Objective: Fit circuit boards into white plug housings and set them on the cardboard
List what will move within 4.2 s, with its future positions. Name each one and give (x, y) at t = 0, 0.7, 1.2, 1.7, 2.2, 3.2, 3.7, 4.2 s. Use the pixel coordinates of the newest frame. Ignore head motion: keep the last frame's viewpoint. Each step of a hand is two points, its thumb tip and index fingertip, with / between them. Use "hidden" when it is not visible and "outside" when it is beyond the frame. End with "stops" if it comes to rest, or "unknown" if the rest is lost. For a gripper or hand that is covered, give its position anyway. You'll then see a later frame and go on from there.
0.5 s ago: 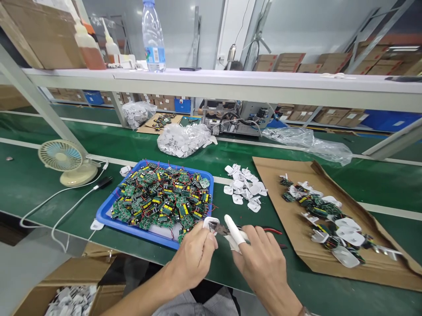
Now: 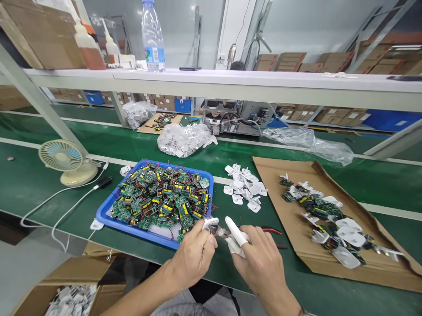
white-handled wire cutters: (223, 233) (225, 235) (248, 248) (267, 260) (271, 267) (303, 271) (244, 237) (227, 228)
white plug housing: (211, 224) (211, 224) (170, 159) (197, 163) (255, 175) hidden hidden hidden
white plug housing: hidden hidden hidden hidden hidden (273, 212) (231, 225) (214, 214)
green circuit board: hidden hidden hidden hidden hidden (259, 230) (217, 245) (202, 237)
left hand: (211, 235)/(216, 246) (212, 236)/(216, 247) (174, 163)/(175, 173) (196, 162)/(201, 155) (255, 184)/(261, 182) (278, 209)/(271, 209) (231, 215)/(230, 215) (211, 210)/(216, 207)

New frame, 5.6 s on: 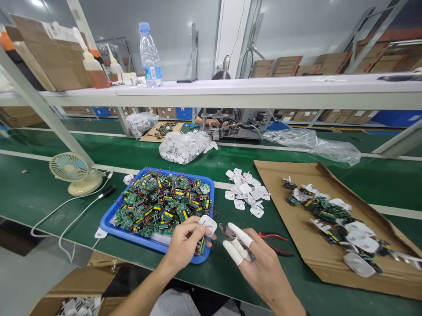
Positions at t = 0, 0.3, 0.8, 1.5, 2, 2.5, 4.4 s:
white-handled wire cutters: (229, 233) (223, 236) (222, 233) (227, 238) (223, 239) (220, 238) (256, 263)
white plug housing: (208, 225) (206, 224) (204, 226) (205, 231) (207, 231) (209, 231) (176, 161)
left hand: (206, 223)/(212, 237) (204, 225)/(212, 240) (204, 232)/(212, 243) (204, 233)/(209, 245) (205, 232)/(207, 254) (208, 237)/(211, 255) (185, 164)/(175, 175)
right hand: (231, 241)/(229, 223) (233, 240)/(235, 243) (238, 240)/(237, 247) (230, 243)/(222, 226) (236, 242)/(232, 243) (235, 246)/(236, 256) (279, 286)/(275, 282)

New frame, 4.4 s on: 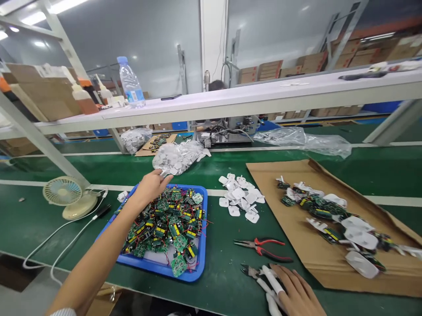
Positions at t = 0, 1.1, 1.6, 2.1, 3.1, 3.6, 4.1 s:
white-handled wire cutters: (255, 274) hidden hidden (264, 273) hidden hidden (219, 246)
white plug housing: hidden hidden hidden hidden (302, 222) (247, 215) (209, 246)
green circuit board: hidden hidden hidden hidden (313, 233) (248, 235) hidden
left hand: (172, 176)/(164, 188) (197, 283)/(203, 249) (174, 238)/(178, 224) (184, 251)/(190, 225) (309, 225)/(314, 225) (250, 223)/(255, 206) (204, 242)/(211, 242)

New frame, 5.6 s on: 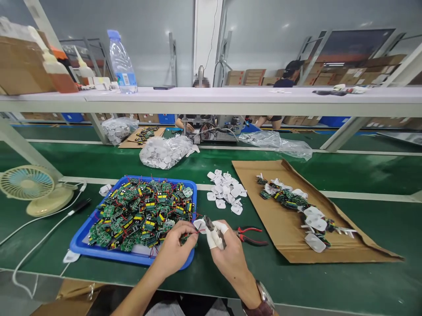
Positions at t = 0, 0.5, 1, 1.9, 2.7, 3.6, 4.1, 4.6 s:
white-handled wire cutters: (210, 226) (210, 233) (207, 235) (207, 244) (204, 239) (239, 244) (242, 249) (245, 254)
white plug housing: (200, 226) (190, 229) (188, 229) (192, 233) (191, 235) (136, 202) (155, 182) (169, 167)
green circuit board: (184, 239) (185, 253) (188, 256) (190, 265) (193, 264) hidden hidden hidden
left hand: (196, 233)/(198, 237) (192, 230)/(199, 246) (190, 229)/(199, 245) (190, 237)/(195, 261) (193, 241)/(196, 261) (144, 210)/(153, 206) unknown
right hand: (211, 230)/(208, 228) (207, 238)/(203, 230) (225, 243)/(221, 248) (210, 250)/(202, 237) (218, 244)/(220, 253) (246, 256)/(240, 240) unknown

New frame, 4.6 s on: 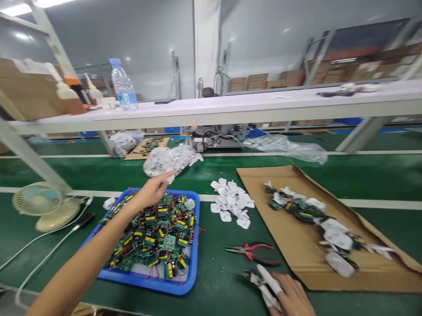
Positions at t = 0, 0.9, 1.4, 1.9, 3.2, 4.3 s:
white-handled wire cutters: (255, 278) (252, 285) (263, 288) (250, 258) (208, 251) (206, 260)
white plug housing: (340, 263) (353, 269) (288, 232) (231, 260) (186, 244) (183, 255)
green circuit board: hidden (357, 265) (297, 245) (232, 284) (183, 271) hidden
left hand: (171, 183)/(177, 174) (337, 275)/(364, 277) (293, 229)/(287, 231) (235, 253)/(230, 265) (189, 245)/(197, 263) (185, 257)/(190, 281)
right hand: (278, 293)/(270, 292) (271, 306)/(258, 271) (281, 301)/(273, 272) (245, 264)/(240, 246) (225, 257)/(217, 257) (216, 274)/(208, 272)

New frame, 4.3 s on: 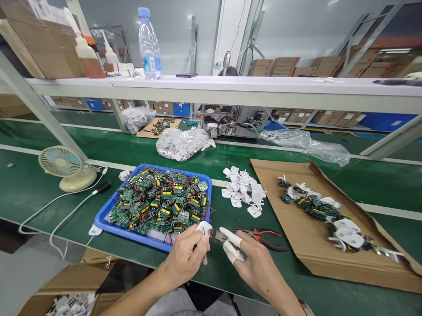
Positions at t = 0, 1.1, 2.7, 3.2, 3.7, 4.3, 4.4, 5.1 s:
white-handled wire cutters: (221, 236) (214, 235) (260, 259) (259, 262) (258, 264) (258, 260) (258, 259) (322, 256)
white plug housing: (204, 229) (203, 229) (218, 187) hidden hidden hidden hidden hidden
white plug housing with wired circuit board: hidden hidden (286, 182) (286, 182) (286, 182) (287, 195) (289, 199) (265, 230)
left hand: (205, 231)/(207, 251) (205, 236)/(205, 253) (215, 186)/(219, 188) (315, 271)/(345, 282) (341, 265)/(351, 269) (303, 196)/(298, 191) (301, 190)/(299, 190) (280, 231)/(267, 225)
right hand: (230, 249)/(222, 246) (229, 239)/(228, 250) (281, 269)/(271, 265) unknown

